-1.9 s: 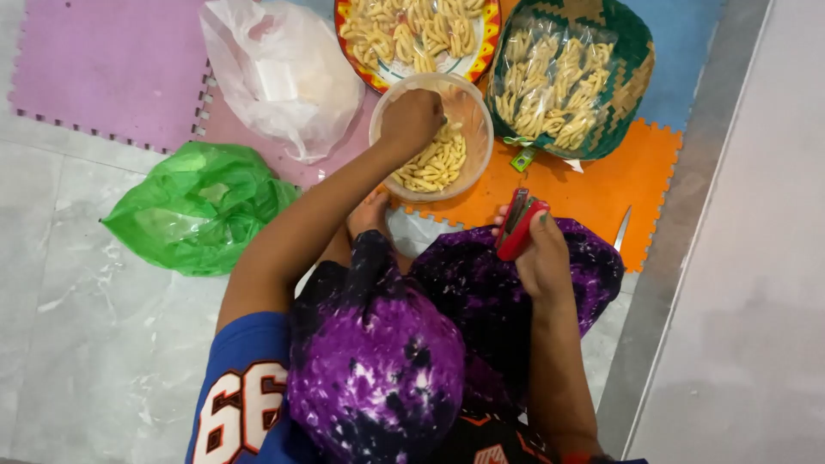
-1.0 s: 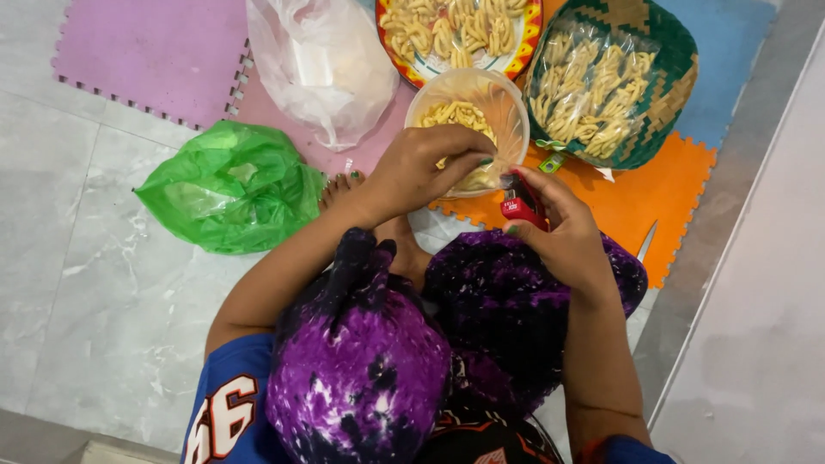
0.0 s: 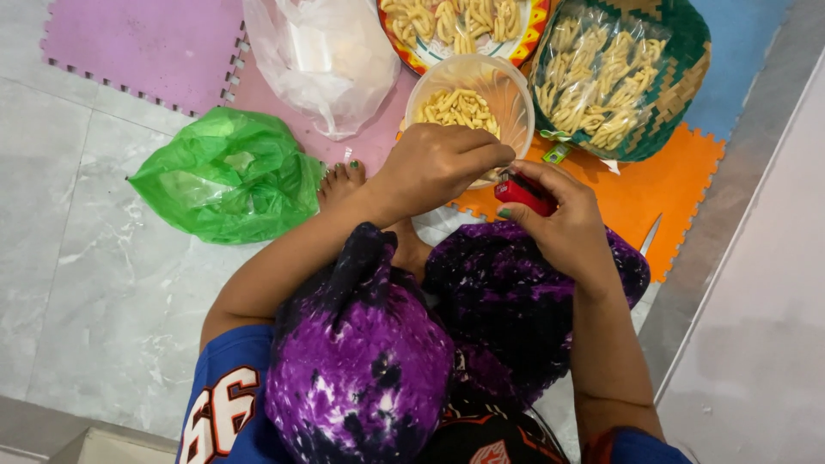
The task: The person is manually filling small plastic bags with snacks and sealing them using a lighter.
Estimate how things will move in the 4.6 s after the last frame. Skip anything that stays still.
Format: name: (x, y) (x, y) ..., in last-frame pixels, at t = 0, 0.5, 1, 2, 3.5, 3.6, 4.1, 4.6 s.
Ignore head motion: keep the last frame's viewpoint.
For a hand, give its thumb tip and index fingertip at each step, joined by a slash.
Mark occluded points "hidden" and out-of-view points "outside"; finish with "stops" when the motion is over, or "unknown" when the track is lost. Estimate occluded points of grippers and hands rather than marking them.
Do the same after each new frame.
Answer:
red stapler: (523, 193) (521, 194) (518, 192) (527, 164) (530, 187) stops
small clear plastic snack bag: (492, 175) (492, 178) (494, 176) (449, 123) (496, 18) (495, 19) hidden hidden
left hand: (500, 156)/(504, 158) (504, 157)/(509, 159) (503, 159)/(507, 160) (427, 114)/(433, 98) outside outside (289, 62)/(287, 66) (297, 38)/(277, 30)
right hand: (494, 210)/(509, 167) (494, 206)/(512, 170) (489, 200)/(502, 175) (515, 166)/(539, 144) (501, 33)/(519, 21) (500, 36)/(524, 20) (535, 25)/(542, 30) (417, 202)/(419, 179)

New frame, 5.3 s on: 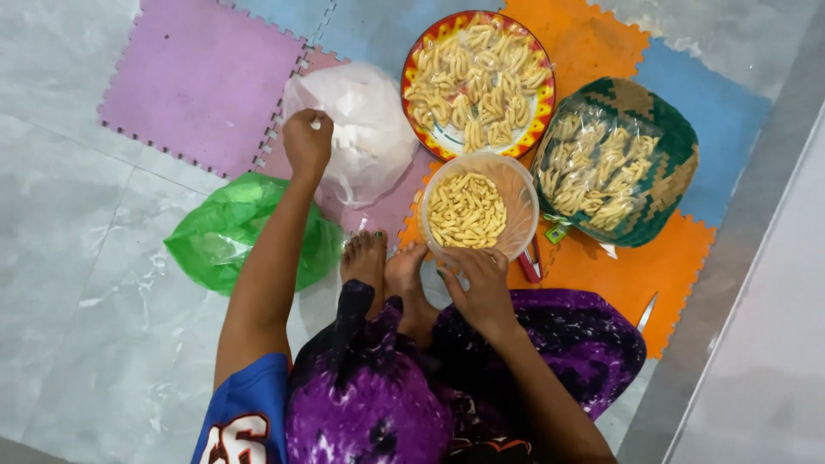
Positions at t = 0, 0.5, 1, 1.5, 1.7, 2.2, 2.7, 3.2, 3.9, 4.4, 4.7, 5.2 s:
small clear plastic snack bag: hidden (362, 163) (441, 202) (486, 219) (489, 221) (488, 229) (492, 247) (494, 250) (498, 247) (495, 252) (491, 249) (506, 239)
left hand: (324, 119)/(323, 118) (350, 155)/(353, 149) (436, 192)/(433, 193) (466, 236)/(460, 230) (469, 242)/(462, 234) (469, 242)/(462, 238) (474, 263)/(478, 235) (488, 239)/(495, 230) (487, 241)/(475, 235) (495, 258)/(490, 248) (495, 231)/(514, 202) (493, 227)/(505, 213)
right hand: (438, 268)/(441, 249) (442, 270)/(444, 251) (446, 270)/(451, 252) (502, 227)/(531, 190) (503, 227)/(522, 198) (503, 232)/(510, 222) (513, 239)/(527, 211) (506, 246)/(522, 217) (501, 250)/(512, 229) (500, 259)/(486, 254) (491, 262)/(480, 267) (489, 267)/(482, 233)

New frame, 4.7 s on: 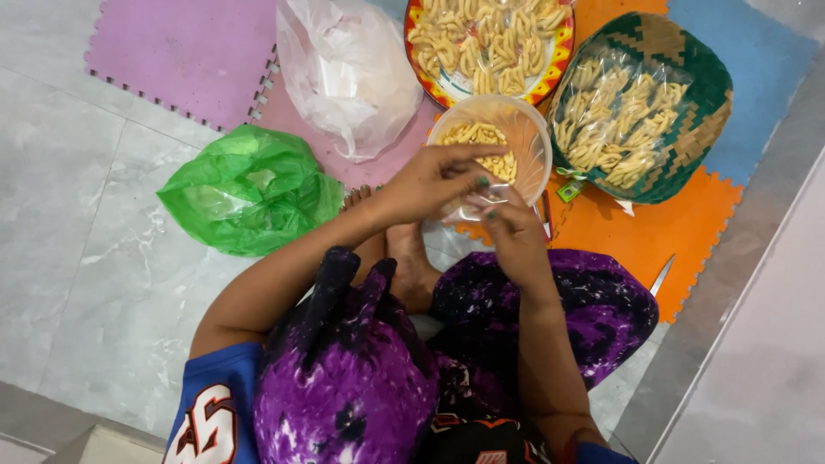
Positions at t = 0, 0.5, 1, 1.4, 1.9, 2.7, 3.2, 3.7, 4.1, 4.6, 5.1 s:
small clear plastic snack bag: (481, 200) (500, 189) (483, 190) (486, 196) (490, 192) (498, 187) (485, 170) (453, 137) (436, 129) stops
left hand: (484, 178)/(506, 147) (485, 176)/(499, 162) (493, 158)/(512, 123) (498, 165)/(496, 149) (497, 180)/(493, 137) (488, 178)/(492, 139) (466, 154)/(468, 123) (427, 119)/(427, 96) (411, 112)/(413, 92) (415, 114)/(418, 95) (415, 114)/(418, 98)
right hand: (480, 213)/(471, 220) (480, 219)/(476, 185) (506, 211)/(455, 176) (472, 216)/(476, 174) (486, 208)/(486, 165) (481, 219)/(475, 171) (485, 216)/(497, 162) (592, 160)/(607, 126) (487, 146)/(476, 129) (479, 127)/(474, 126) (480, 131)/(473, 127)

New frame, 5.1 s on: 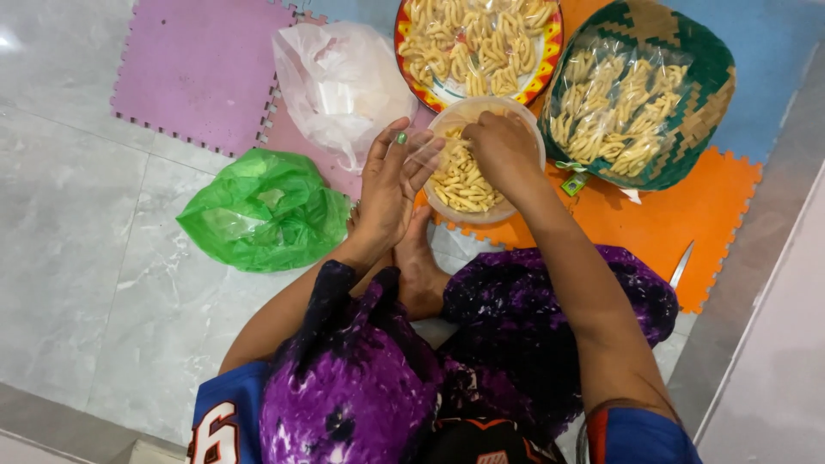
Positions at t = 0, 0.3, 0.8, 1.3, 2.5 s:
small clear plastic snack bag: (424, 150) (424, 150) (433, 157) (445, 167) (471, 181)
yellow snack stick: hidden (494, 127) (465, 163) (432, 156) (455, 192)
left hand: (400, 139)/(404, 122) (398, 136)/(403, 121) (407, 142)/(411, 127) (415, 146)/(421, 133) (449, 172)/(460, 153)
right hand: (472, 143)/(465, 140) (508, 139)/(504, 122) (489, 169)/(483, 156) (471, 182)/(471, 170) (461, 202)/(454, 184)

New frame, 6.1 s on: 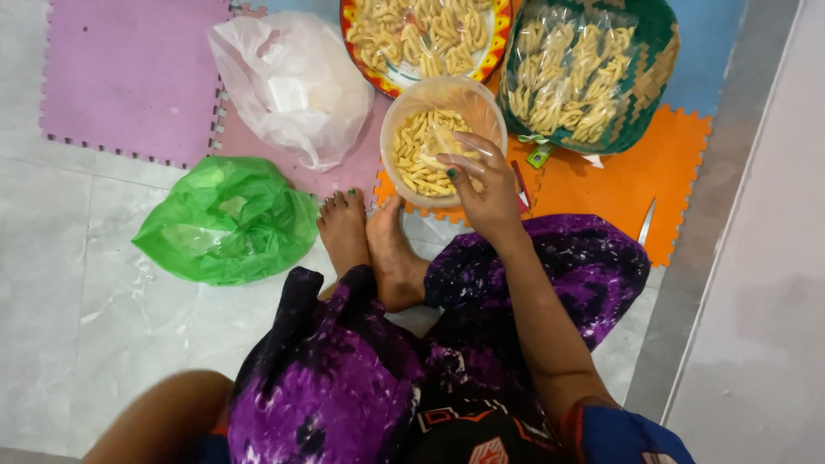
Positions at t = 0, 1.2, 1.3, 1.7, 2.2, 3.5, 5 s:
small clear plastic snack bag: (456, 152) (427, 151) (426, 150) (428, 155) (394, 147) (382, 149) (418, 157)
yellow snack stick: hidden (415, 158) (414, 160) (413, 162) (378, 151) (363, 152) (406, 164)
right hand: (448, 165)/(437, 153) (417, 176)/(411, 149) (419, 175)/(414, 153) (416, 179)/(415, 156) (470, 138)/(461, 123) (410, 156)/(400, 138) (448, 164)/(448, 155)

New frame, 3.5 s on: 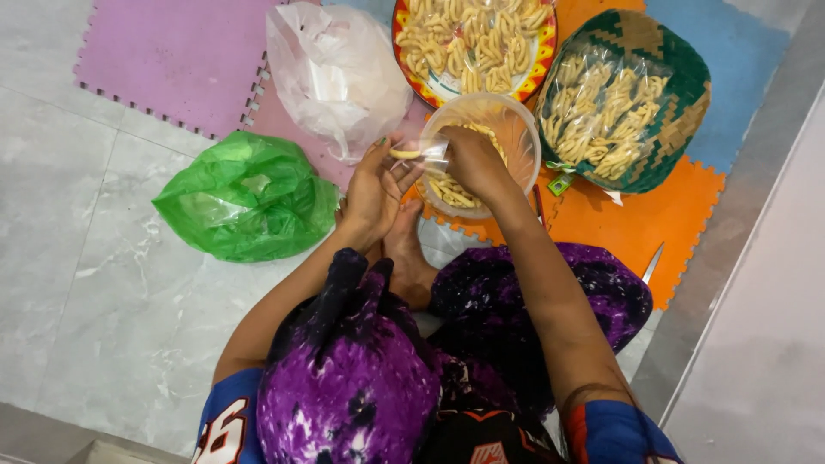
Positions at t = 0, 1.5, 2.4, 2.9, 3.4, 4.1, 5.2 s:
small clear plastic snack bag: (423, 153) (457, 166) (465, 182) (466, 172) stops
yellow snack stick: (405, 153) (444, 171) (456, 187) (450, 176) (448, 176) (455, 181) (450, 186)
yellow snack stick: hidden (478, 171) (460, 180) (455, 168) (454, 169) (452, 170) hidden
left hand: (383, 143)/(394, 138) (427, 163)/(438, 145) (441, 178)/(456, 158) (432, 169)/(438, 140) (431, 170)/(432, 138) (438, 175)/(440, 144) (433, 171)/(442, 150)
right hand: (445, 164)/(438, 145) (491, 177)/(493, 169) (494, 194)/(471, 169) (481, 197)/(484, 178) (483, 195)/(483, 182) (467, 200)/(468, 175) (448, 195)/(452, 171)

